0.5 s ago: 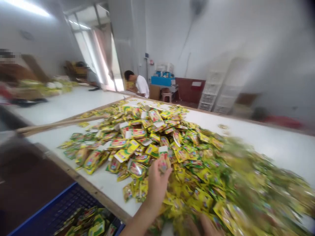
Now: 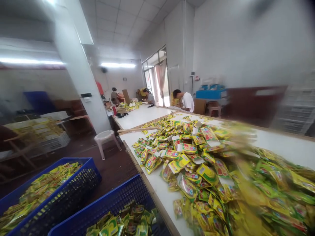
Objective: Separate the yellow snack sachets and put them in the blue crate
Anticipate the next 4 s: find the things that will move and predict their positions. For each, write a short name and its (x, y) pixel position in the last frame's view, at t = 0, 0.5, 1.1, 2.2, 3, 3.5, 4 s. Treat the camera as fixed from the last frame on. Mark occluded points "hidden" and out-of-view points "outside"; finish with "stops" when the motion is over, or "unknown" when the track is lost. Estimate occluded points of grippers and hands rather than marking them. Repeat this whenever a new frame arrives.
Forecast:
yellow-green snack carton with white flap: (239, 224) outside outside outside outside outside hidden

